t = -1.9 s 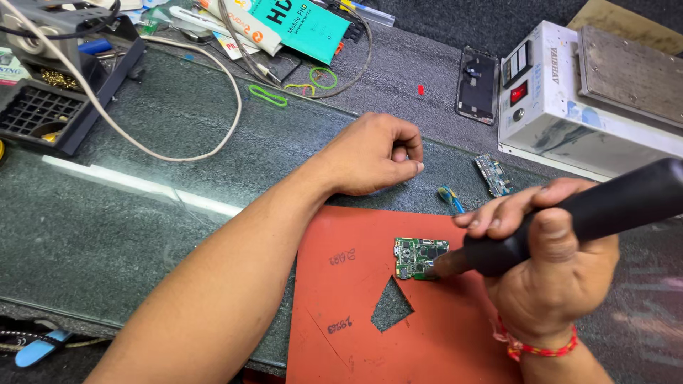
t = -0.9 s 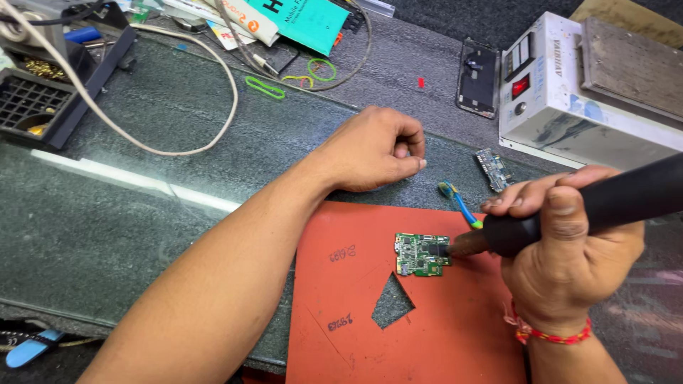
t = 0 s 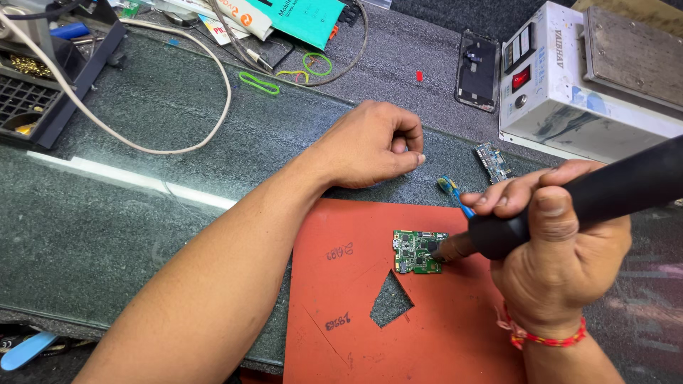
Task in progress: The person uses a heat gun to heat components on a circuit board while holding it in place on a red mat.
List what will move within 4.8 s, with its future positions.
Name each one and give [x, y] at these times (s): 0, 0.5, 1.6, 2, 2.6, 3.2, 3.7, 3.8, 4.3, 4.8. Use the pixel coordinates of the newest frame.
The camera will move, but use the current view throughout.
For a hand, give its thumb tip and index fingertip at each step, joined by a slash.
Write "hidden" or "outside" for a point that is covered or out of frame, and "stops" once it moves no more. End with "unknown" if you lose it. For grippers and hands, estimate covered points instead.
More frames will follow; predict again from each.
black heat gun: [582, 203] [577, 206] [566, 219] [577, 213] [603, 214] [593, 217] [603, 214] [602, 213] [590, 213] [581, 216]
left hand: [416, 163]/[409, 154] [416, 161]/[410, 153] [418, 161]/[411, 154] [430, 154]/[421, 152] [438, 160]/[429, 156] [440, 159]/[429, 157] [436, 161]/[426, 158] [438, 161]/[426, 157] [433, 164]/[423, 159] [433, 164]/[425, 159]
right hand: [555, 192]/[546, 187] [553, 199]/[542, 192] [556, 236]/[537, 207] [553, 221]/[543, 198] [573, 215]/[567, 187] [557, 228]/[553, 195] [562, 219]/[559, 193] [570, 219]/[558, 188] [556, 225]/[540, 198] [544, 228]/[537, 199]

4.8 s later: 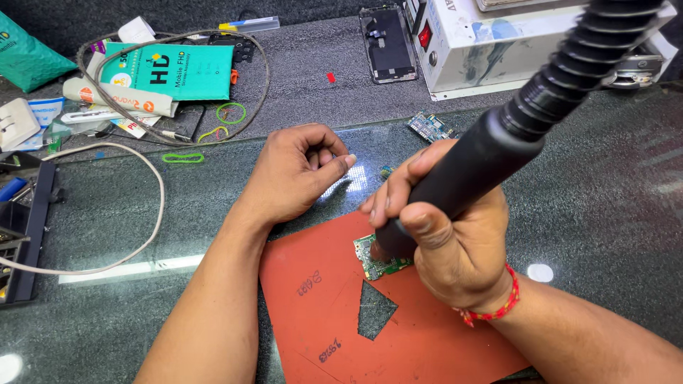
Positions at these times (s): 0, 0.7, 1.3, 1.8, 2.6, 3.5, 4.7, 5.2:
black heat gun: [455, 181] [462, 173] [466, 175] [487, 159] [479, 159] [482, 158] [479, 158] [497, 151]
right hand: [415, 213]/[418, 176] [423, 200]/[428, 168] [421, 208]/[427, 172] [435, 190]/[438, 162] [437, 187]/[437, 157] [451, 189]/[441, 156] [438, 192]/[441, 153] [447, 183]/[456, 149]

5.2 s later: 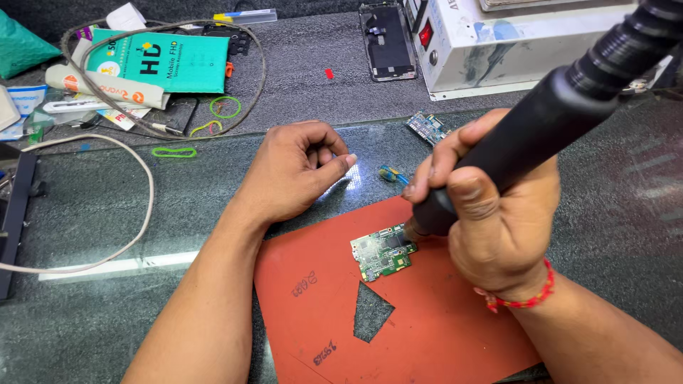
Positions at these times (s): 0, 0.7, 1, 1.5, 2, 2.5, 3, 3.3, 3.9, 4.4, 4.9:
black heat gun: [509, 149] [505, 151] [489, 159] [500, 177] [366, 176] [309, 162] [280, 147] [303, 160] [300, 159] [293, 152] [311, 156]
green circuit board: [383, 253] [383, 253] [383, 253] [383, 253] [383, 253] [381, 245] [375, 238] [372, 243] [369, 244] [360, 248] [360, 249]
left hand: [350, 163]/[340, 162] [350, 164]/[340, 162] [345, 130]/[339, 140] [465, 272]/[439, 182] [406, 216]/[383, 196] [371, 183]/[351, 163] [342, 157]/[326, 154] [353, 160]/[338, 171] [357, 160]/[339, 171] [352, 161]/[339, 174] [370, 167]/[352, 176]
right hand: [458, 182]/[465, 147] [458, 185]/[462, 147] [451, 190]/[447, 154] [519, 208]/[460, 162] [504, 170]/[434, 130] [387, 272]/[367, 228] [390, 263]/[379, 218] [388, 266]/[364, 220] [387, 268]/[363, 221] [379, 266]/[359, 219] [375, 267]/[369, 222]

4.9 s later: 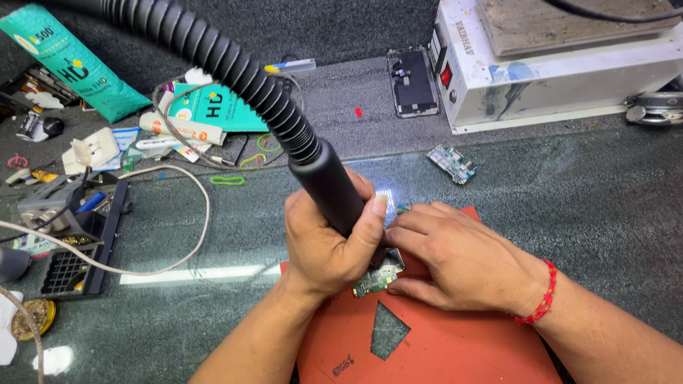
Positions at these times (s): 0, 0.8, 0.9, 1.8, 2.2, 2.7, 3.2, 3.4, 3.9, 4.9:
black heat gun: [332, 192] [337, 202] [335, 201] [331, 200] [332, 199] [346, 189] [332, 185] [329, 185] [333, 179] [334, 181]
green circuit board: [379, 274] [379, 275] [379, 274] [376, 275] [377, 274] [368, 277] [361, 280] stops
left hand: [382, 201]/[367, 208] [387, 209]/[373, 209] [383, 210]/[371, 209] [383, 209]/[369, 212] [381, 208]/[370, 208] [383, 204]/[366, 209] [365, 217]/[349, 223] [372, 213]/[348, 215] [365, 210]/[344, 210] [373, 209]/[353, 212]
right hand: [394, 292]/[389, 250] [396, 290]/[375, 205] [393, 290]/[375, 205] [390, 288]/[374, 202] [393, 291]/[376, 199] [393, 285]/[383, 205] [386, 282]/[374, 213] stops

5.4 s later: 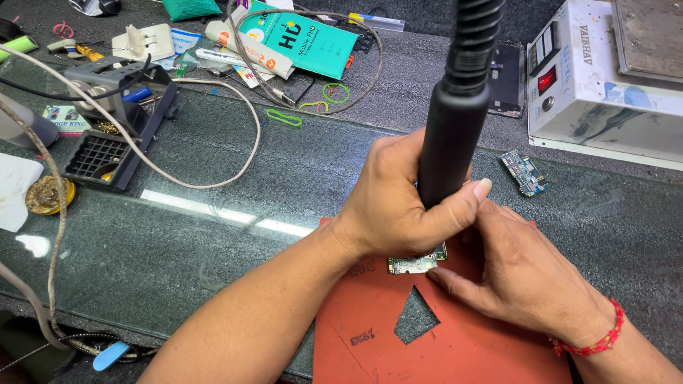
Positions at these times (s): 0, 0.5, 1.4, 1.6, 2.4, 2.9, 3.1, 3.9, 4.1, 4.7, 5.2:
black heat gun: [449, 149] [447, 149] [446, 146] [439, 144] [428, 142] [426, 140] [430, 140] [430, 142] [427, 140] [414, 140] [436, 146]
left hand: [483, 189]/[454, 185] [487, 185]/[455, 180] [483, 179]/[456, 171] [477, 180]/[448, 177] [477, 169]/[450, 174] [472, 167]/[448, 174] [471, 171]/[446, 176] [472, 175]/[448, 178] [464, 179]/[442, 188] [469, 165]/[445, 178] [479, 177]/[453, 181]
right hand: [440, 272]/[450, 204] [438, 270]/[447, 199] [441, 270]/[455, 187] [444, 273]/[458, 182] [442, 272]/[456, 178] [442, 272]/[456, 173] [442, 271]/[458, 175] [439, 269]/[457, 175] [437, 272]/[451, 178] [436, 268]/[456, 172] [438, 268]/[452, 182]

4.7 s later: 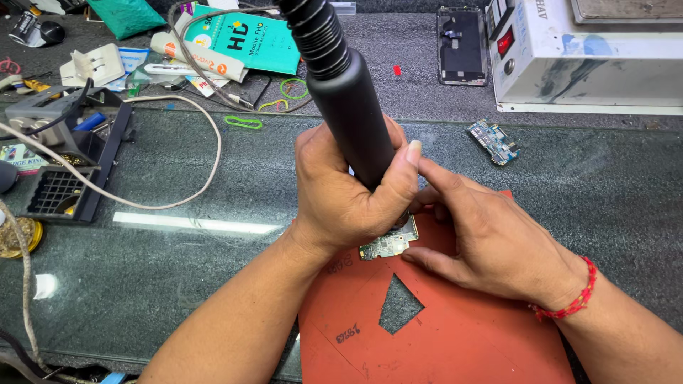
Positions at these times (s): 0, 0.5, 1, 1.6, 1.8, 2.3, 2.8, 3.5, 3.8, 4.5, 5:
black heat gun: [355, 127] [380, 130] [362, 123] [376, 132] [375, 130] [369, 130] [361, 129] [356, 117] [363, 134] [354, 129] [352, 129]
left hand: [416, 145]/[395, 163] [427, 157]/[403, 164] [417, 146]/[394, 162] [426, 156]/[400, 162] [424, 152]/[397, 161] [425, 154]/[399, 169] [423, 148]/[396, 165] [410, 144]/[385, 157] [422, 151]/[396, 165] [417, 143]/[397, 166] [414, 142]/[394, 165]

